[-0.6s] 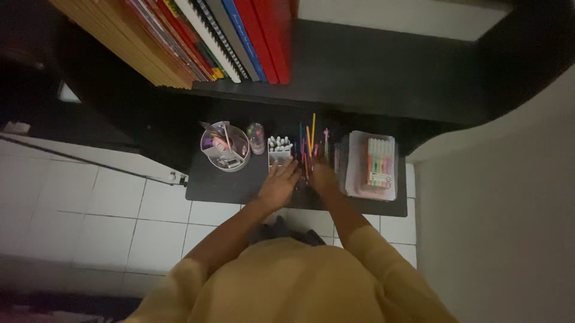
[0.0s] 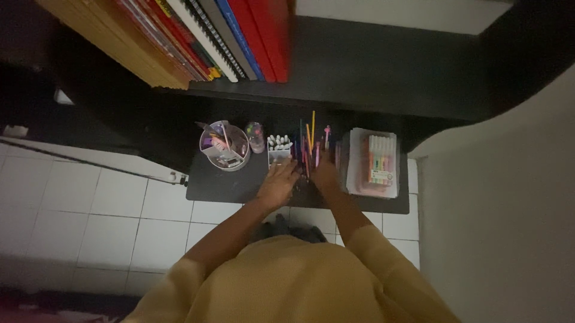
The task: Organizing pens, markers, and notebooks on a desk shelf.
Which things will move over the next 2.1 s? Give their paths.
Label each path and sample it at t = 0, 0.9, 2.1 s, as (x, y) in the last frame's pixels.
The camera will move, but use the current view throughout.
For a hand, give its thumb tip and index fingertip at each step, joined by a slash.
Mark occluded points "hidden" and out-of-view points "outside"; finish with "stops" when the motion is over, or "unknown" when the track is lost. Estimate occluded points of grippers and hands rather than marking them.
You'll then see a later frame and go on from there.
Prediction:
pink pen: (317, 155) (308, 160) (273, 167)
left hand: (288, 193)/(299, 170) (287, 192)/(298, 170) (260, 179)/(266, 165)
right hand: (309, 166)/(323, 152) (314, 167)/(316, 164) (278, 169)/(275, 160)

